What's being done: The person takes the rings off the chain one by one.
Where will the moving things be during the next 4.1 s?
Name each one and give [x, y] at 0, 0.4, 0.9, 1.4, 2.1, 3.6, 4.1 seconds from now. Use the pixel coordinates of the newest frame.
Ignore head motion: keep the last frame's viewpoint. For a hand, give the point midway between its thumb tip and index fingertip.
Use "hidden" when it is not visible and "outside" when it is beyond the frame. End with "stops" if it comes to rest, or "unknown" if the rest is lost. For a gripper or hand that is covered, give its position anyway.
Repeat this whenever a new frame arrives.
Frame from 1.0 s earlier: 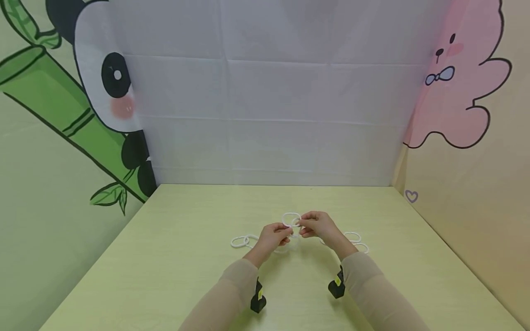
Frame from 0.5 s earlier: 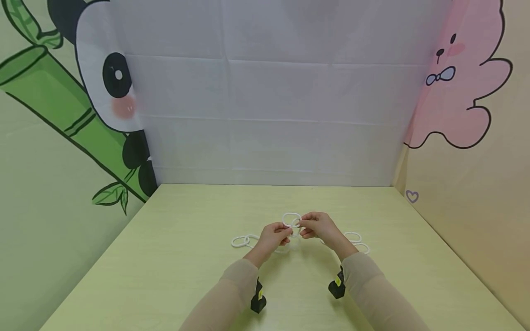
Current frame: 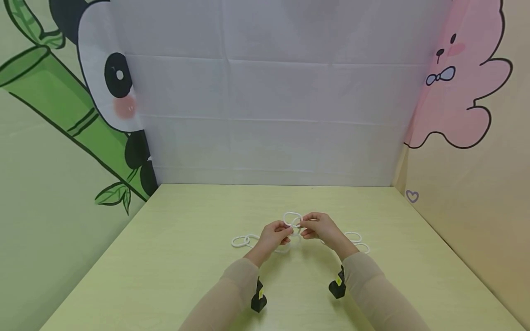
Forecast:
white plastic oval ring: [292, 219] [292, 220] [303, 216] [311, 214] [322, 217] [339, 232] [342, 239]
right hand: [293, 222] [293, 222] [303, 218] [311, 216] [321, 218] [338, 231] [340, 237]

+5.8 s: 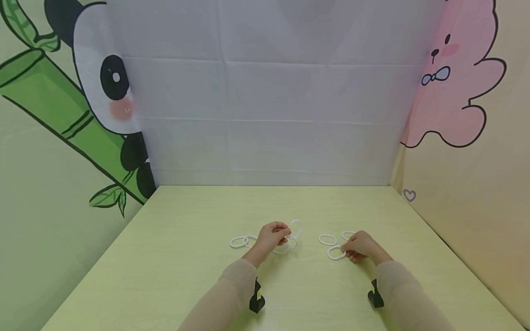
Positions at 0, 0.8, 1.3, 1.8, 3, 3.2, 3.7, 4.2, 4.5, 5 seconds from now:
right hand: [335, 250] [335, 252] [335, 244] [332, 230] [316, 218] [312, 217] [304, 217] [298, 219] [295, 220] [292, 222]

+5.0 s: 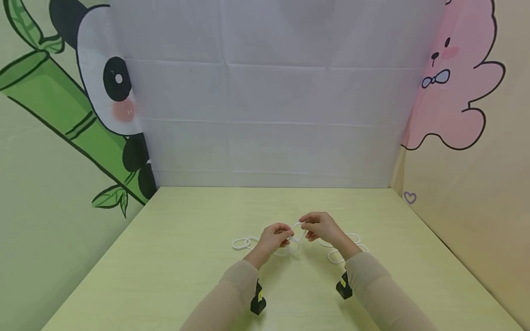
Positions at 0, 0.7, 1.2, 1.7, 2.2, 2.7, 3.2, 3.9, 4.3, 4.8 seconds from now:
white plastic ring chain: [268, 246] [268, 246] [270, 247] [273, 247] [274, 246] stops

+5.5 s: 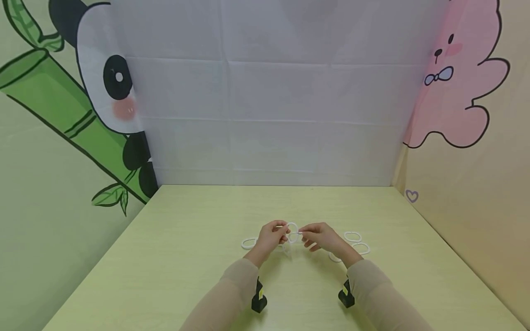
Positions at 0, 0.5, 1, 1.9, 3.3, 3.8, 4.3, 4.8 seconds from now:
white plastic oval ring: [299, 237] [304, 236] [308, 237] [314, 245] [313, 249] [313, 252] stops
right hand: [293, 231] [299, 231] [304, 231] [309, 239] [310, 245] [310, 247] [314, 248] [315, 249]

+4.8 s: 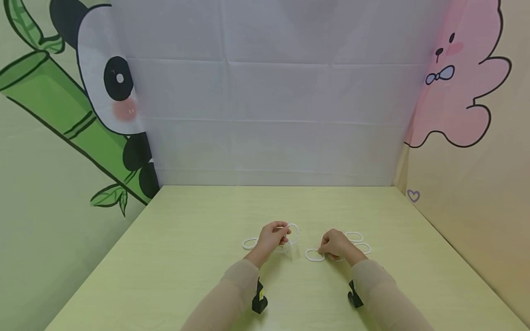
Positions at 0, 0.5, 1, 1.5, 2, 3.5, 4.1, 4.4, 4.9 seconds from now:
right hand: [314, 251] [314, 249] [315, 237] [309, 226] [302, 221] [289, 227] [288, 226] [289, 224] [293, 221]

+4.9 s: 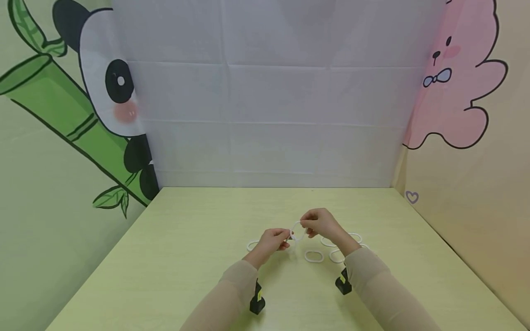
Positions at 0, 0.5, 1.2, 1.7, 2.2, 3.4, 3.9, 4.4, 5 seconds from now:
white plastic ring chain: [283, 249] [286, 250] [288, 249] [291, 247] [291, 247] [294, 243] stops

